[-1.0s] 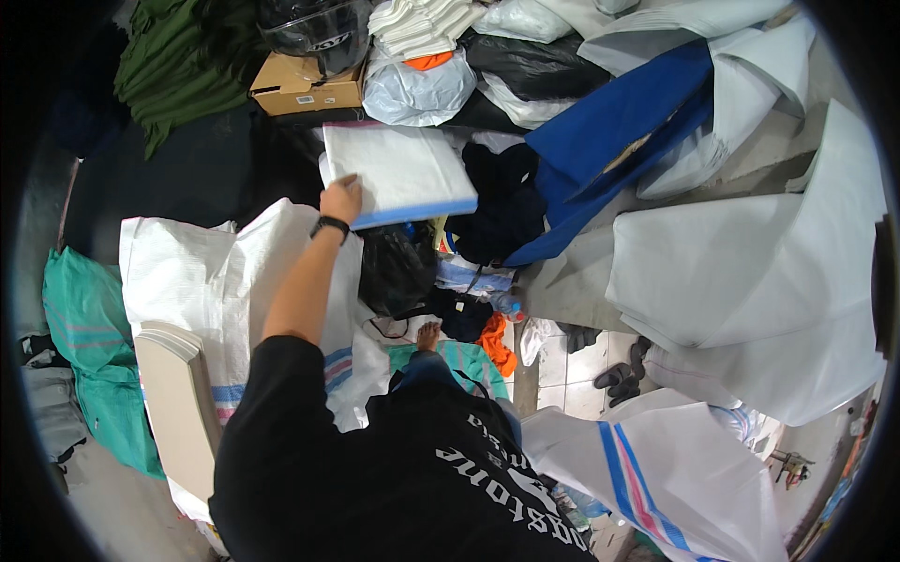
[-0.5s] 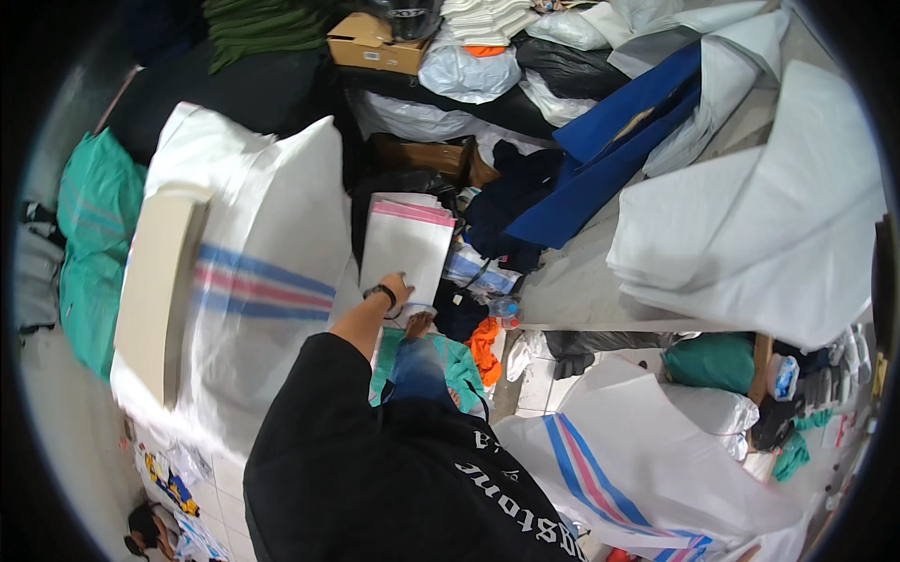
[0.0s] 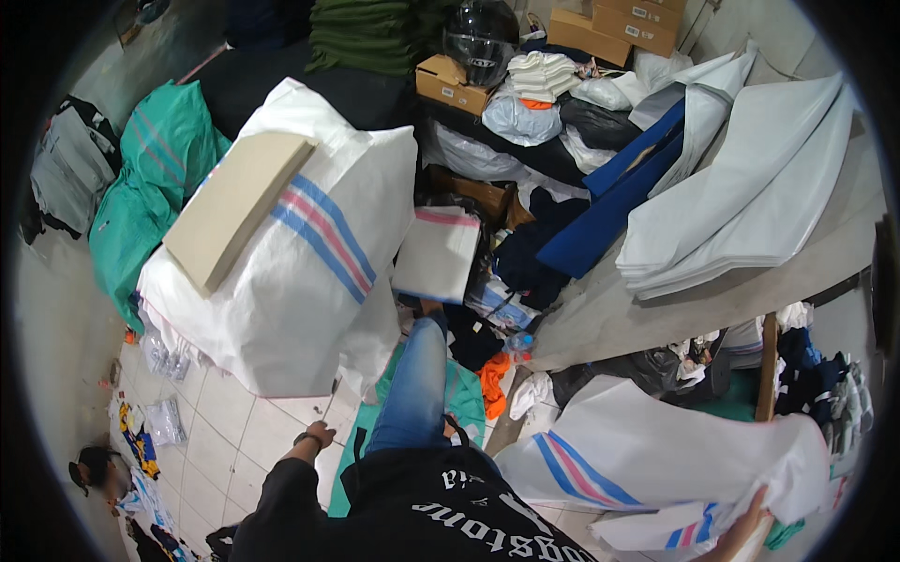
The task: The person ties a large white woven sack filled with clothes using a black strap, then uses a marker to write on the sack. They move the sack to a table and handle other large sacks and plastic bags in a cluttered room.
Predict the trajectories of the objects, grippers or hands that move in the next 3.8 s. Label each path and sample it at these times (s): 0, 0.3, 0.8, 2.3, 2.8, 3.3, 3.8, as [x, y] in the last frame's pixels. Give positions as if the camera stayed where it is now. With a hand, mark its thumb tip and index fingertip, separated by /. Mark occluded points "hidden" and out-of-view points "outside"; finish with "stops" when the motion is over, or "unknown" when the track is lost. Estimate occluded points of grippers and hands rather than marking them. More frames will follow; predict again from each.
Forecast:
empty white woven sack with blue and pink stripes: [661, 452] [652, 440] [641, 438] [403, 444] [185, 505] [95, 441] [69, 390]
left hand: [335, 430]/[325, 426] [348, 495]/[347, 493] [349, 470]/[348, 462] [335, 453]/[317, 418] [173, 530]/[171, 525] unknown
right hand: [757, 491]/[749, 495] [737, 455]/[745, 451] [718, 435]/[721, 429] [385, 472]/[414, 452] [188, 511]/[185, 491] [97, 401]/[94, 397] [78, 345]/[82, 347]

